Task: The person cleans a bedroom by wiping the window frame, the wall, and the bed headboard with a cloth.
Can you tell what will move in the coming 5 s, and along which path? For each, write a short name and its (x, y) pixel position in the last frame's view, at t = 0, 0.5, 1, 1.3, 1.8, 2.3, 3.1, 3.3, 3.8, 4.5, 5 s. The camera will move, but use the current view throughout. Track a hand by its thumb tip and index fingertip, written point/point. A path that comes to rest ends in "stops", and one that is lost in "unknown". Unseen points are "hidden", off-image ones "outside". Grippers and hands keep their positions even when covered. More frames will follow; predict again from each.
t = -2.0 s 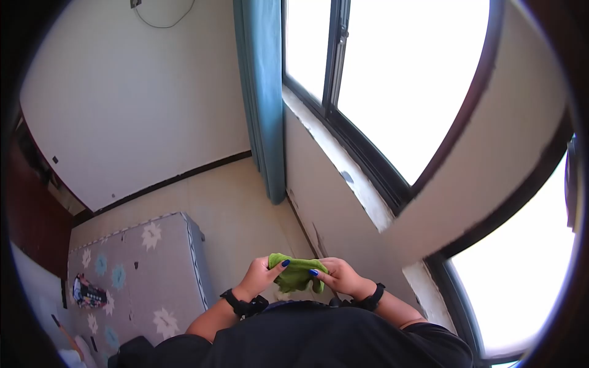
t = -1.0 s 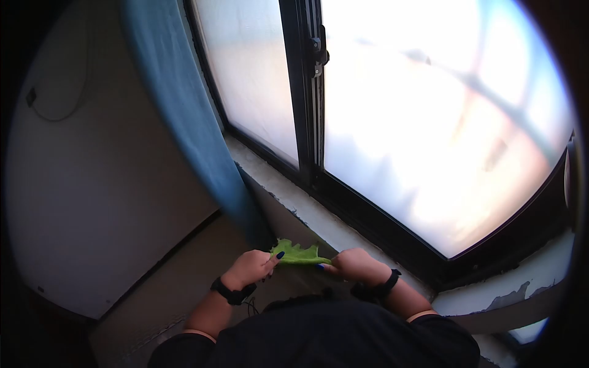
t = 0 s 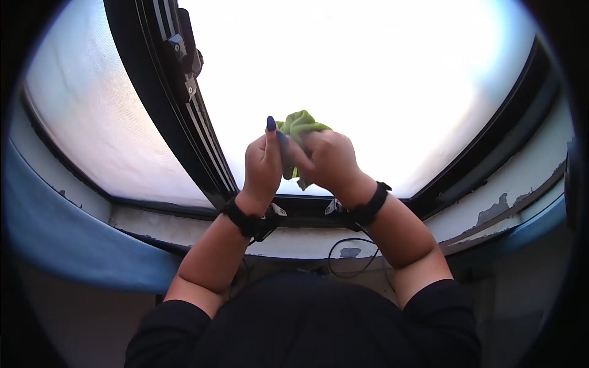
green cleaning cloth: (299, 131) (276, 123) (239, 166) (246, 179) (342, 187) (382, 177) (250, 183) (274, 185) (369, 192) (405, 187) (284, 161)
left hand: (270, 131)/(288, 159) (191, 47)/(259, 48) (232, 177)/(249, 184) (254, 175)/(261, 183) (372, 190)/(360, 198) (389, 189)/(377, 195) (247, 187)/(261, 189) (287, 185)/(291, 197) (395, 193)/(380, 208) (407, 192)/(397, 196) (267, 160)/(281, 164)
right hand: (287, 150)/(299, 155) (252, 19)/(274, 24) (232, 187)/(238, 185) (247, 193)/(250, 195) (344, 192)/(344, 185) (372, 192)/(377, 184) (246, 200)/(250, 198) (274, 196)/(279, 197) (369, 197)/(371, 195) (398, 187)/(400, 188) (276, 172)/(275, 176)

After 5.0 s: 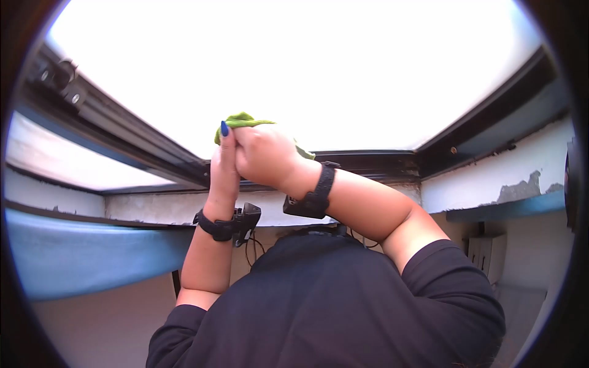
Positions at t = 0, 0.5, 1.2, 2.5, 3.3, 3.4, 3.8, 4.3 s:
green cleaning cloth: (241, 122) (194, 134) (377, 92) (371, 115) (470, 101) (475, 87) (331, 32) (243, 44)
left hand: (215, 126)/(243, 124) (189, 160)/(199, 141) (410, 124)/(375, 121) (407, 150)/(379, 144) (482, 112)/(454, 139) (481, 105)/(452, 132) (293, 73)/(327, 64) (253, 70)/(287, 88)
right hand: (230, 139)/(232, 143) (188, 158)/(192, 154) (398, 100)/(390, 89) (377, 126)/(380, 126) (473, 100)/(469, 106) (476, 88)/(469, 93) (320, 61)/(323, 63) (268, 64)/(275, 63)

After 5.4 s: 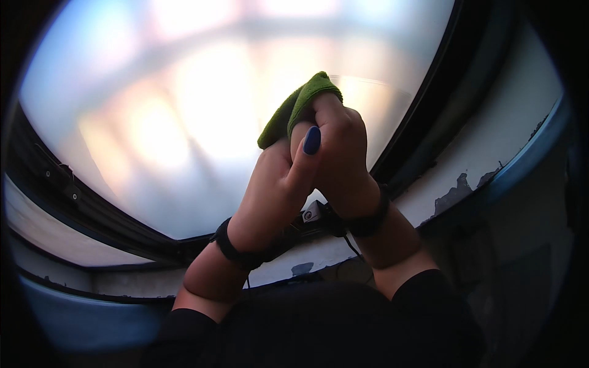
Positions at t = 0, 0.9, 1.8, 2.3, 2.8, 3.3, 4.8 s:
green cleaning cloth: (300, 104) (116, 166) (95, 166) (107, 157) (161, 212) (192, 236) (284, 224)
left hand: (308, 132)/(306, 170) (120, 231)/(134, 189) (94, 215)/(124, 177) (119, 229)/(133, 191) (156, 246)/(178, 223) (202, 235)/(210, 242) (295, 226)/(291, 238)
right hand: (303, 120)/(306, 121) (126, 207)/(124, 191) (107, 196)/(110, 179) (116, 199)/(118, 185) (168, 239)/(167, 229) (199, 246)/(201, 244) (291, 243)/(298, 222)

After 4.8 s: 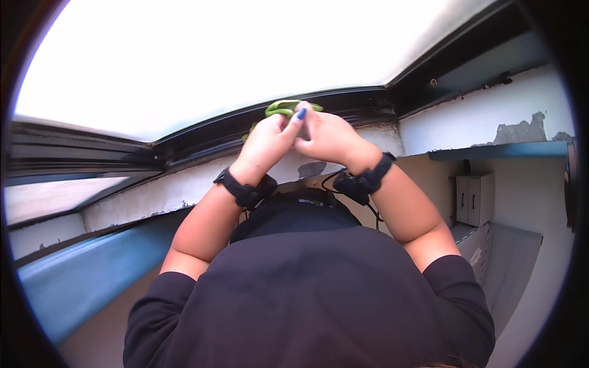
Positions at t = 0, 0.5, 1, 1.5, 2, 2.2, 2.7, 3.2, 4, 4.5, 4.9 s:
green cleaning cloth: (283, 110) (324, 107) (375, 109) (471, 132) (475, 136) (516, 182) (543, 161) (535, 153) (503, 141) (506, 142) (476, 152)
left hand: (300, 114)/(293, 131) (355, 108)/(329, 129) (379, 98)/(374, 112) (483, 85)/(479, 99) (475, 135)/(468, 127) (519, 189)/(514, 173) (549, 163)/(540, 160) (543, 162)/(534, 151) (508, 150)/(502, 151) (503, 145)/(492, 157) (484, 157)/(469, 156)
right hand: (294, 137)/(303, 110) (332, 140)/(339, 122) (381, 149)/(393, 121) (405, 191)/(415, 179) (443, 195)/(443, 188) (483, 206)/(470, 197) (543, 181)/(528, 175) (538, 152)/(522, 161) (508, 143)/(491, 155) (521, 145)/(504, 155) (494, 152)/(484, 150)

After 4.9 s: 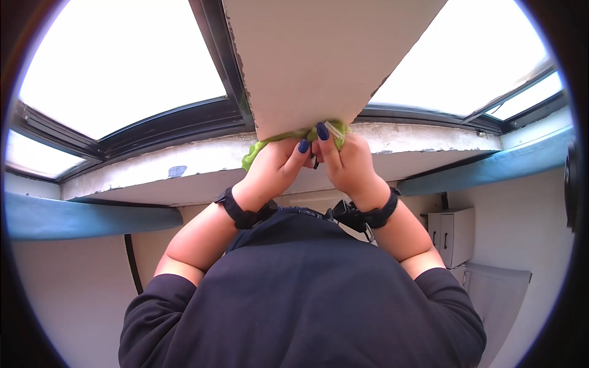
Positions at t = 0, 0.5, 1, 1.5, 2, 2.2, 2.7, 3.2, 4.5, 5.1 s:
green cleaning cloth: (294, 136) (307, 143) (294, 125) (291, 129) (293, 134) (304, 109) (312, 79) (306, 84) (298, 65) (309, 145)
left hand: (308, 140)/(312, 150) (290, 153)/(301, 167) (262, 137)/(302, 147) (280, 149)/(304, 158) (291, 138)/(295, 152) (302, 115)/(300, 136) (348, 75)/(328, 108) (340, 79)/(325, 112) (321, 91)/(312, 109) (317, 153)/(314, 164)
right hand: (319, 128)/(315, 133) (296, 152)/(304, 155) (282, 141)/(294, 146) (280, 135)/(305, 146) (289, 155)/(319, 156) (302, 140)/(336, 146) (342, 100)/(360, 129) (311, 114)/(340, 128) (302, 117)/(329, 136) (306, 167)/(323, 180)

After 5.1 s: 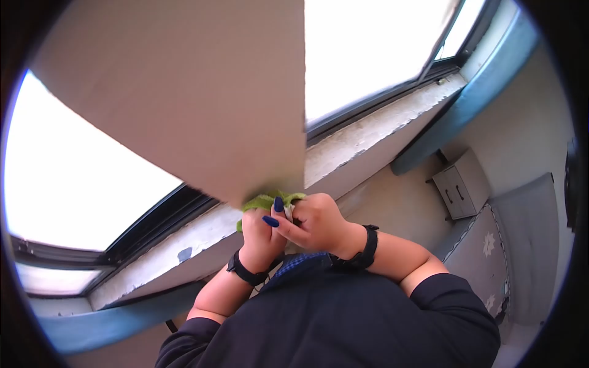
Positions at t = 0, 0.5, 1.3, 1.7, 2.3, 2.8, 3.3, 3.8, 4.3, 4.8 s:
green cleaning cloth: (270, 201) (407, 137) (377, 89) (381, 73) (388, 75) (408, 31) (405, 62) (398, 42) (367, 8) (368, 46)
black-framed sliding window screen: (373, 51) (373, 51) (373, 51) outside (376, 15) (429, 4) (443, 11) (458, 16) stops
left hand: (280, 204)/(284, 212) (406, 132)/(403, 143) (349, 71)/(355, 78) (367, 55)/(372, 67) (372, 67)/(374, 71) (389, 5)/(393, 19) (419, 52)/(413, 68) (395, 34)/(398, 42) (344, 14)/(327, 7) (349, 36)/(357, 49)
right hand: (274, 224)/(296, 225) (421, 151)/(419, 156) (420, 82)/(417, 94) (426, 48)/(419, 58) (446, 46)/(439, 52) (436, 50)/(434, 64) (433, 79)/(433, 90) (407, 56)/(397, 64) (382, 14)/(373, 33) (365, 42)/(370, 69)

